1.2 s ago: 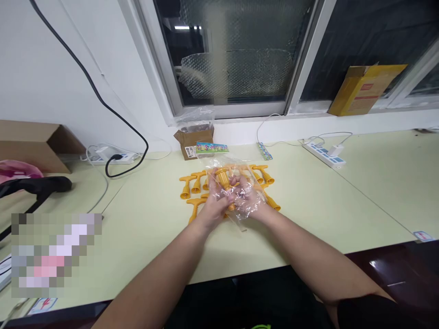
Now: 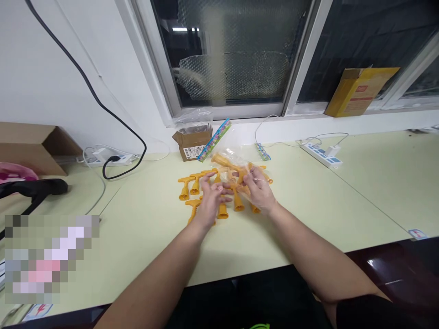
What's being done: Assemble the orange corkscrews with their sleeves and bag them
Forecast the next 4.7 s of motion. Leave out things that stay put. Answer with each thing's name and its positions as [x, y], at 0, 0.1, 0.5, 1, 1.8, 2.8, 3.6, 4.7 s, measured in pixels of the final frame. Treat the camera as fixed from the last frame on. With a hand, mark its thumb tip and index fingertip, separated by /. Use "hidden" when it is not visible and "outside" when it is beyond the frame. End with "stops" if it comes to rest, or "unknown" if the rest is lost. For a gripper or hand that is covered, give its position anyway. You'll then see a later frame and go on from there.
clear plastic bag with colorful header: [232, 160] [235, 155] [223, 178] [212, 178] [206, 183] [216, 181] [216, 178] [218, 184]
orange corkscrew with sleeve: [229, 165] [231, 164] [216, 182] [198, 178] [196, 181] [205, 182] [207, 182] [209, 184]
orange corkscrew with sleeve: hidden hidden hidden hidden [278, 194] [218, 177] [216, 176] [216, 182]
left hand: [224, 186]/[219, 177] [218, 183]/[205, 176] [211, 175]/[212, 173] [200, 174]/[200, 173] [187, 175]/[201, 171] [201, 175]/[215, 172] [216, 178]/[215, 173] [208, 176]/[220, 173]
right hand: [242, 176]/[239, 170] [245, 173]/[241, 171] [232, 191]/[229, 187] [249, 172]/[246, 171] [270, 188]/[266, 175] [234, 186]/[229, 178] [230, 191]/[232, 189] [227, 204]/[224, 179]

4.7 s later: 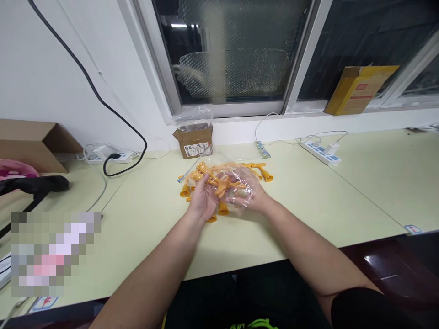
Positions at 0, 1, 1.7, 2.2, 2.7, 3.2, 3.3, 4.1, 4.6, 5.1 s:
clear plastic bag with colorful header: [218, 181] [213, 179] [214, 176] [213, 176] [212, 174] [216, 175] [218, 177] [213, 177] stops
orange corkscrew with sleeve: [217, 178] [205, 172] [205, 172] [202, 173] [205, 170] [214, 171] [214, 172] [206, 172] stops
orange corkscrew with sleeve: hidden [251, 185] [245, 167] [240, 172] [225, 167] [222, 165] [221, 166] [214, 170] [211, 169] [210, 169]
orange corkscrew with sleeve: [237, 198] [237, 198] [237, 198] [237, 198] [237, 198] [237, 198] [237, 198] [236, 197] [251, 179] [246, 168]
left hand: [209, 173]/[220, 171] [196, 173]/[209, 169] [193, 175]/[206, 170] [191, 175]/[205, 168] [195, 173]/[212, 165] [206, 174]/[223, 169] [205, 174]/[220, 167] [198, 173]/[210, 166] [196, 173]/[208, 165] [193, 173]/[207, 165]
right hand: [228, 200]/[225, 176] [252, 185]/[246, 161] [262, 169]/[259, 163] [257, 173]/[257, 171] [242, 178]/[244, 172] [237, 177]/[239, 173] [238, 176]/[238, 177] [234, 197]/[235, 187] [251, 178]/[255, 163] [249, 171]/[255, 164]

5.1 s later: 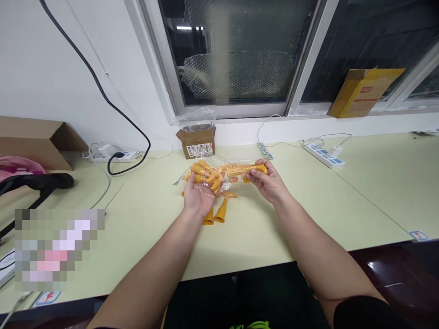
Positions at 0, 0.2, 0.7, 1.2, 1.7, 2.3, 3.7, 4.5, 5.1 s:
clear plastic bag with colorful header: [213, 175] [216, 174] [213, 171] [216, 171] [221, 175] [219, 174] [224, 183] [218, 181] [210, 179]
orange corkscrew with sleeve: [248, 169] [238, 168] [233, 166] [231, 164] [233, 168] [231, 167] hidden hidden hidden
orange corkscrew with sleeve: [223, 208] [223, 208] [223, 208] [223, 208] [223, 208] [223, 208] hidden [232, 202] [257, 171]
left hand: [195, 173]/[209, 165] [194, 173]/[208, 165] [198, 171]/[211, 164] [202, 172]/[214, 165] [209, 174]/[220, 168] [220, 179]/[215, 171] [208, 173]/[222, 170] [202, 173]/[210, 169] [195, 171]/[205, 168]
right hand: [251, 172]/[257, 166] [250, 174]/[251, 165] [249, 174]/[255, 169] [245, 176]/[244, 167] [248, 174]/[247, 174] [246, 179]/[239, 172] [253, 170]/[259, 170] [246, 206]/[242, 202] [250, 182]/[251, 181]

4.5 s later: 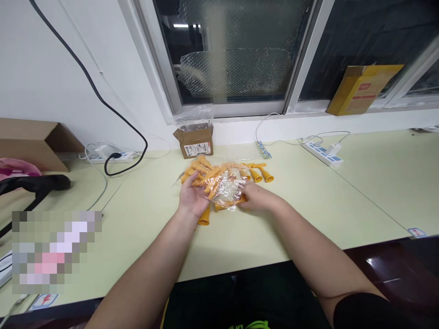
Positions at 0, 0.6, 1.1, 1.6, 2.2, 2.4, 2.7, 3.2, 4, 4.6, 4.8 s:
clear plastic bag with colorful header: [216, 181] [208, 179] [208, 177] [214, 176] [218, 174] [217, 176] [220, 179] [232, 184] [237, 185] [234, 207] [237, 201]
orange corkscrew with sleeve: [230, 202] [254, 170] [246, 183] [232, 172] [228, 168] [226, 169] hidden hidden hidden hidden hidden
left hand: [200, 172]/[208, 169] [193, 171]/[203, 168] [194, 172]/[205, 167] [204, 173]/[212, 169] [217, 178]/[217, 169] [219, 179]/[218, 170] [222, 181]/[223, 173] [216, 177]/[229, 176] [220, 179]/[241, 195] [229, 187]/[230, 185] [228, 185]/[229, 188]
right hand: [244, 205]/[240, 202] [248, 182]/[249, 180] [245, 194]/[245, 193] [244, 183]/[239, 173] [242, 172]/[245, 168] [242, 171]/[244, 171] [238, 176]/[250, 179] [258, 167]/[263, 168] [247, 185]/[246, 182] [245, 176]/[243, 175] [246, 179]/[247, 180]

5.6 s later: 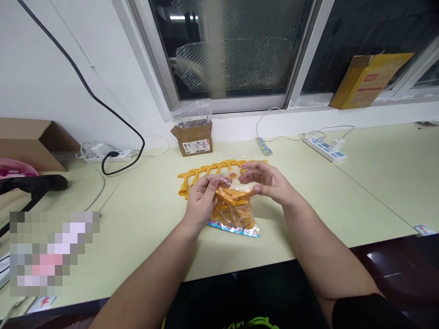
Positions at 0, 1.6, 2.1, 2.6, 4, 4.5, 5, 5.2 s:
clear plastic bag with colorful header: [233, 208] [314, 184] [319, 180] [322, 178] [311, 153] stops
clear plastic bag with colorful header: hidden [243, 151] [243, 151] [243, 151] [243, 151] [243, 151] [272, 137] [281, 139]
smartphone with lit screen: [56, 253] hidden [64, 245] [68, 241] [54, 249] [54, 249] [69, 240] [68, 240]
left hand: [218, 179]/[223, 184] [114, 210]/[85, 197] [93, 228]/[47, 229] [96, 222]/[57, 218] [133, 208]/[119, 196] [195, 181]/[190, 178] [100, 230]/[56, 220] [102, 226]/[59, 218]
right hand: [251, 189]/[246, 172] [335, 171]/[342, 177] unknown

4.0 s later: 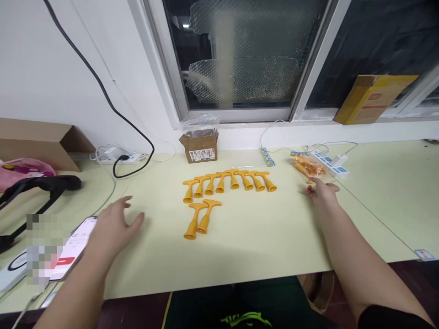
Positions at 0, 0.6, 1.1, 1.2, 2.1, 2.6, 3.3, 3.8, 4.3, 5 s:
clear plastic bag with colorful header: [247, 160] [247, 160] [276, 150] [285, 154] [302, 175] [302, 176] [303, 179] [303, 180] [303, 194] [247, 239]
smartphone with lit screen: [72, 249] [72, 249] [83, 239] [83, 239] [74, 249] [74, 249] [79, 245] [69, 255] [53, 273] [53, 273]
left hand: [142, 212]/[130, 200] [200, 190]/[196, 186] [110, 230]/[72, 219] [112, 227]/[75, 217] [91, 230]/[82, 226] unknown
right hand: [310, 178]/[324, 179] [258, 168]/[256, 170] [281, 156]/[280, 147] [295, 161]/[297, 152] [312, 191]/[315, 185] [311, 191]/[312, 186] [310, 191]/[311, 186] [311, 191]/[313, 186] [317, 199]/[322, 196] [282, 255]/[277, 244]

